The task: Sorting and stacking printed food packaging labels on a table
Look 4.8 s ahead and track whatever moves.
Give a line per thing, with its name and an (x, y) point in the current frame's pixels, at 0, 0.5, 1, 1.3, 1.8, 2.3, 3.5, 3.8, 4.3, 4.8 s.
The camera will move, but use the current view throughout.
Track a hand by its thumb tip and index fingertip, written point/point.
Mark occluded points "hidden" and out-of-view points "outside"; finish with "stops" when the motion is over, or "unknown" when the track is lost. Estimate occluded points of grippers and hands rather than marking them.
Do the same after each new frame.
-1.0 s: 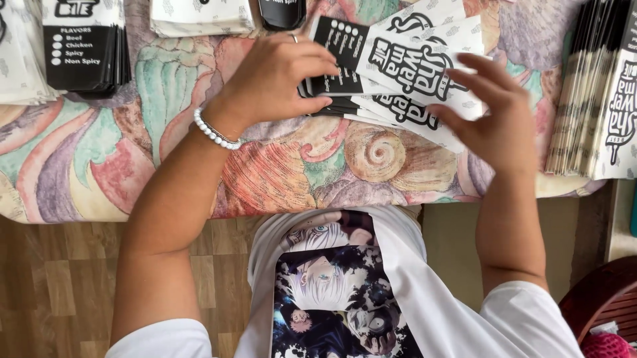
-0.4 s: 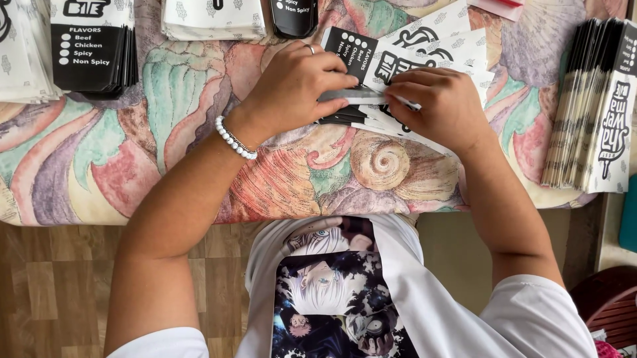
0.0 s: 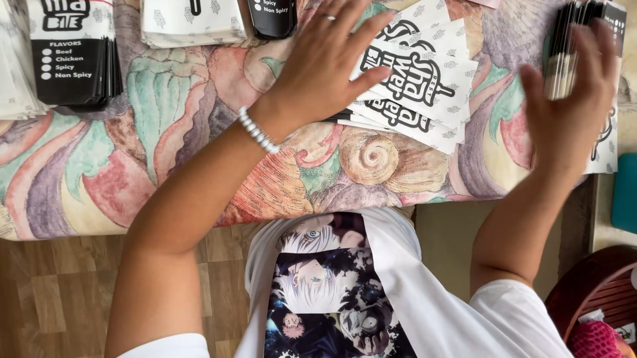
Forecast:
black-and-white shawarma wrapper: (606, 104) (603, 88) (512, 66) (408, 107) (430, 79) (485, 57) (431, 94) (390, 103) stops
black-and-white shawarma wrapper: hidden hidden (619, 90) (619, 90) (619, 90) (619, 90) (619, 90) (619, 90) (600, 77) (478, 91)
left hand: (395, 66)/(388, 13) (387, 134)/(398, 76) (394, 110)/(380, 28) (351, 88)/(354, 80) (339, 61)/(345, 43) (340, 66)/(341, 65) (358, 76)/(342, 80) (375, 116)/(394, 67) (366, 119)/(383, 81) (383, 109)/(382, 50)
right hand: (526, 65)/(573, 26) (572, 109)/(575, 129) (526, 90)/(547, 80) (423, 103)/(435, 91) (491, 57)/(521, 33) (597, 52)/(609, 42) (509, 70)/(510, 60) (528, 103)/(528, 63) (580, 102)/(571, 120) (499, 110)/(519, 98)

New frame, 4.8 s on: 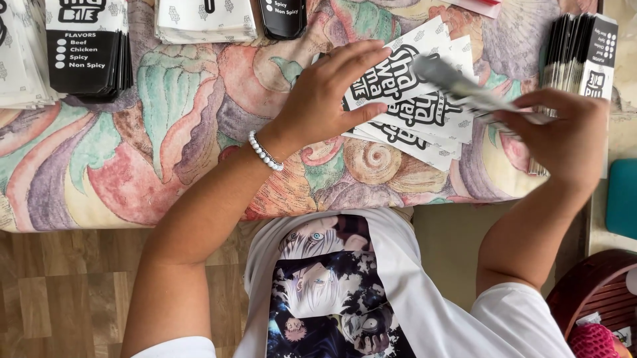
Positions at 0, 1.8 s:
black-and-white shawarma wrapper: (478, 93) (494, 80)
left hand: (388, 106)/(388, 49) (355, 85)/(350, 81)
right hand: (497, 113)/(516, 101) (627, 70)/(627, 57)

